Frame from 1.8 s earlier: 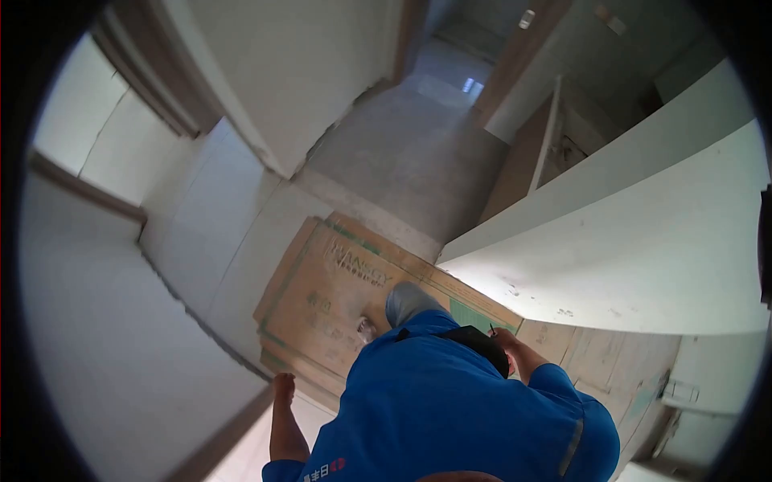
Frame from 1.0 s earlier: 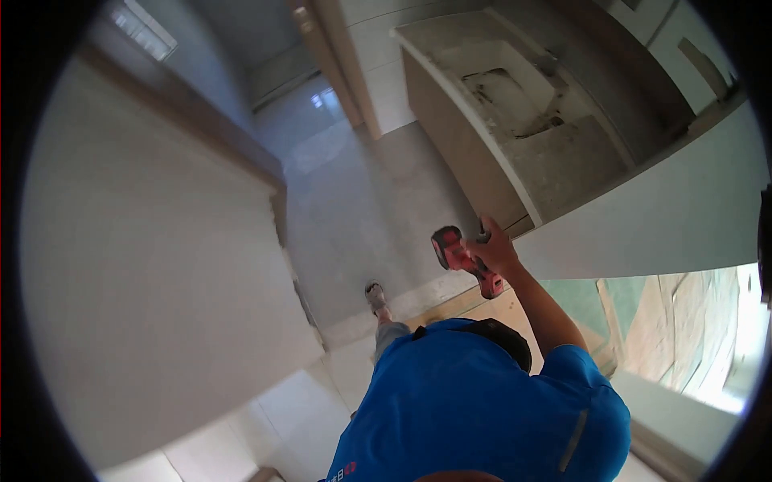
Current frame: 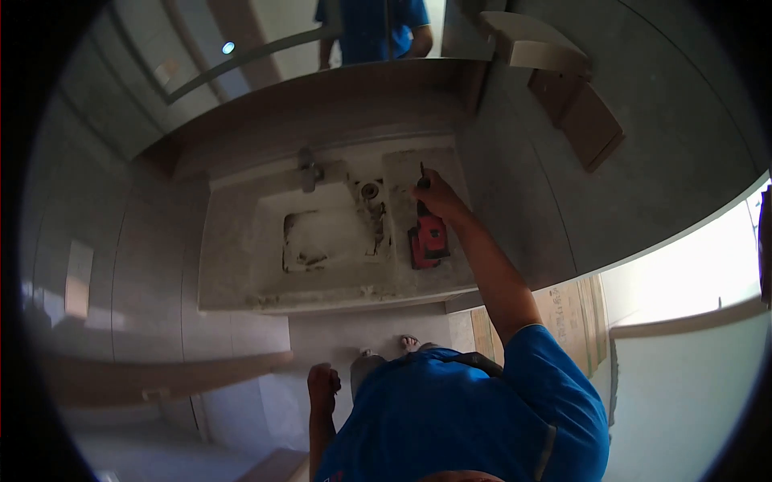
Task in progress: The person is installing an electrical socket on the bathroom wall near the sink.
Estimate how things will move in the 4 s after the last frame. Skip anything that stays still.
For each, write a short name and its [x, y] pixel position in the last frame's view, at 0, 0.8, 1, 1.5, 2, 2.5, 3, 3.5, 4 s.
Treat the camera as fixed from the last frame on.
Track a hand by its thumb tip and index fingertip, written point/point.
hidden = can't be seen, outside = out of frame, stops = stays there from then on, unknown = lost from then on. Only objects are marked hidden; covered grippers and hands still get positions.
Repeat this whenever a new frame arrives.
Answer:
small thin screwdriver: hidden [454, 156] [498, 153] [557, 131] [560, 117] [558, 125] [542, 134] hidden hidden
left hand: [325, 366]/[329, 366] [441, 175]/[441, 172] [479, 171]/[483, 170] [474, 131]/[482, 139] [314, 80]/[338, 102] [242, 88]/[255, 88] [402, 108]/[425, 118] [539, 131]/[527, 155] [552, 143]/[543, 148]
right hand: [412, 186]/[422, 172] [465, 156]/[443, 154] [494, 148]/[476, 151] [552, 135]/[541, 130] [552, 118]/[546, 111] [552, 127]/[548, 122] [545, 130]/[540, 124] [558, 134]/[539, 124] [571, 136]/[562, 122]

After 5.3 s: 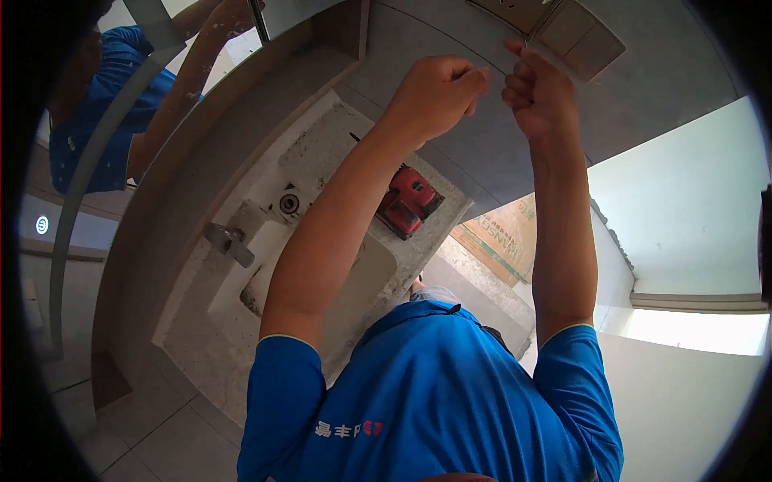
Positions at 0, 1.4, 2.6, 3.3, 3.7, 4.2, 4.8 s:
left hand: [488, 76]/[480, 97] [514, 42]/[519, 59] [485, 44]/[502, 46] [493, 26]/[503, 32] [508, 30]/[515, 46] [513, 24]/[512, 40] [489, 18]/[498, 28]

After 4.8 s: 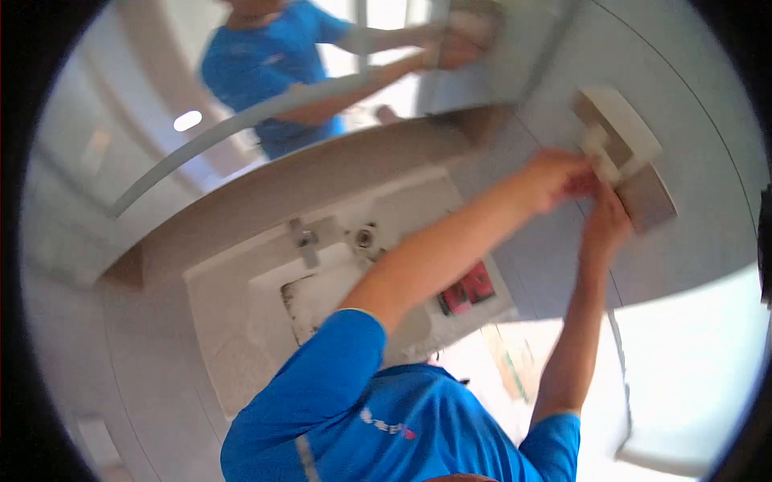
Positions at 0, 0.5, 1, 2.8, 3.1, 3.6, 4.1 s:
red cordless drill: [467, 287] [467, 287] [467, 287] [467, 287] [461, 277] [523, 277] [534, 284]
square socket faceplate: [600, 154] [568, 159] [421, 333] [430, 138] stops
left hand: [590, 157]/[594, 168] [543, 160]/[553, 158] [451, 298]/[465, 311] [311, 249]/[318, 244] [359, 263]/[367, 260] [471, 242]/[476, 231] [533, 303]/[531, 225]
right hand: [605, 182]/[595, 177] [577, 212]/[569, 214] [469, 304]/[470, 294] [485, 214]/[482, 203] [448, 314]/[462, 286] [507, 289]/[517, 272] [498, 288]/[510, 256]

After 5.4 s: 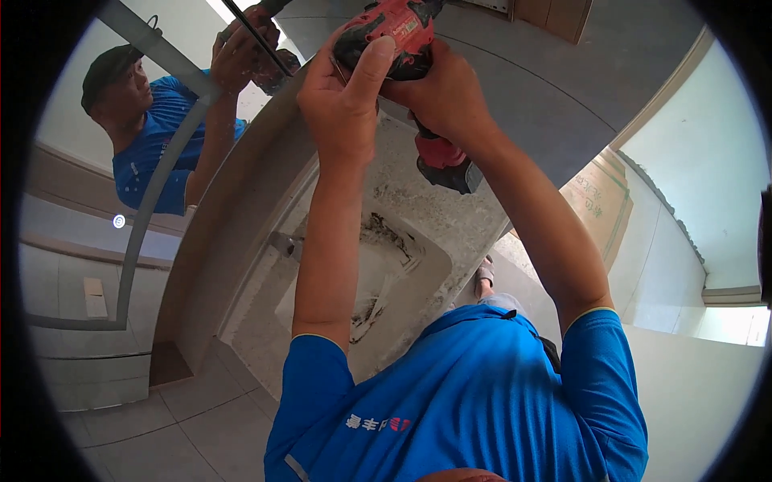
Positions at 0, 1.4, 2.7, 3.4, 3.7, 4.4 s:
red cordless drill: [404, 54] [386, 51] [385, 52] [380, 46] [372, 49] [374, 58]
left hand: [381, 45]/[367, 25] [349, 29]/[345, 21] [351, 35]/[348, 25] [339, 27]/[341, 19] [332, 34]/[336, 22] [334, 51]/[339, 38]
right hand: [379, 88]/[408, 60] [356, 75]/[390, 61] [357, 79]/[393, 59] [355, 76]/[387, 59] [352, 77]/[384, 62] [353, 94]/[389, 67]

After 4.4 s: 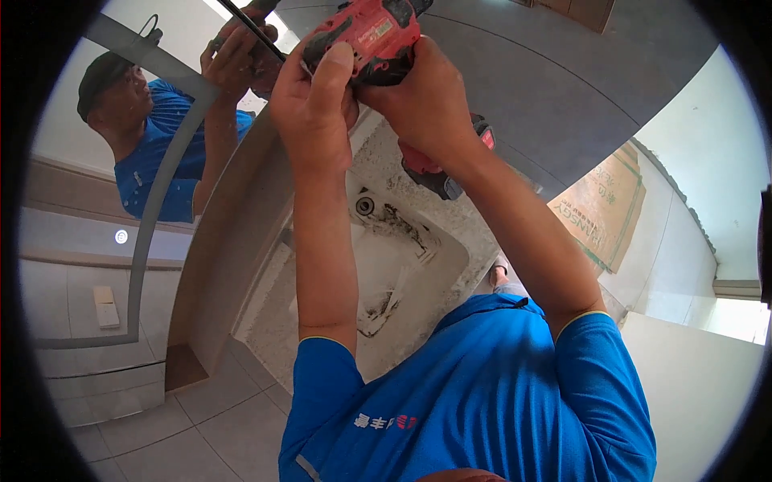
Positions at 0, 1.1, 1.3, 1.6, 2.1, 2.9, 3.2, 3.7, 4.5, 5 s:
red cordless drill: [380, 48] [436, 51] [436, 45] [428, 43] [428, 55] [429, 60] [435, 91] [515, 202] [482, 193] [500, 184]
left hand: [336, 43]/[340, 28] [415, 52]/[394, 21] [412, 39]/[398, 15] [410, 40]/[388, 13] [370, 31]/[392, 18] outside outside outside [391, 20]/[386, 1] outside
right hand: [358, 86]/[396, 56] [414, 92]/[442, 63] [414, 89]/[436, 66] [403, 88]/[422, 67] [411, 103]/[428, 78] [416, 115]/[438, 84] [431, 157]/[450, 109] [512, 225]/[510, 193] [506, 212]/[496, 187] [485, 42]/[510, 19]

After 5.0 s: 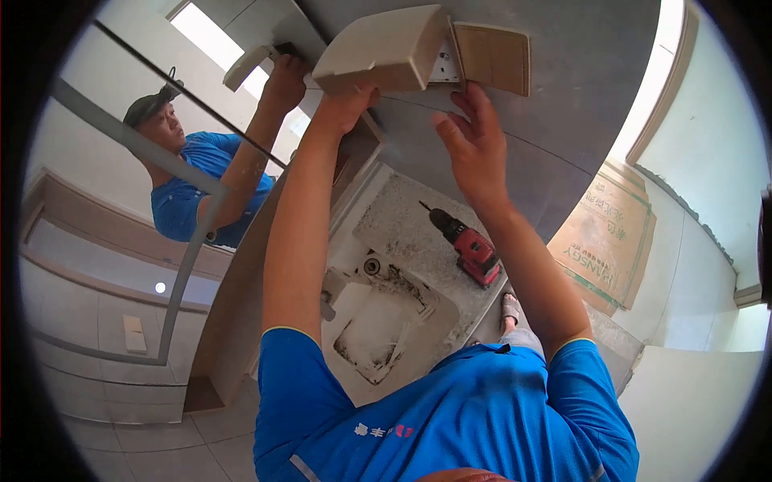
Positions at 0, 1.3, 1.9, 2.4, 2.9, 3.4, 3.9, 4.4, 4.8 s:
socket with beige splash cover: [388, 51] [365, 133] [372, 133] [399, 142] [401, 135] [401, 110] [387, 117] [364, 125] [369, 120]
left hand: [374, 78]/[371, 73] [338, 125]/[340, 106] [360, 99]/[363, 85] [398, 98]/[395, 81] [385, 81]/[401, 76] [380, 92]/[383, 84] [365, 112]/[367, 98] [369, 104]/[373, 85] [367, 107]/[367, 84]
right hand: [435, 119]/[460, 87] [431, 142]/[442, 131] [438, 140]/[442, 120] [465, 132]/[467, 111] [474, 126]/[478, 106] [457, 121]/[469, 117] [457, 115]/[468, 107] [441, 129]/[445, 109] [440, 129]/[441, 110]

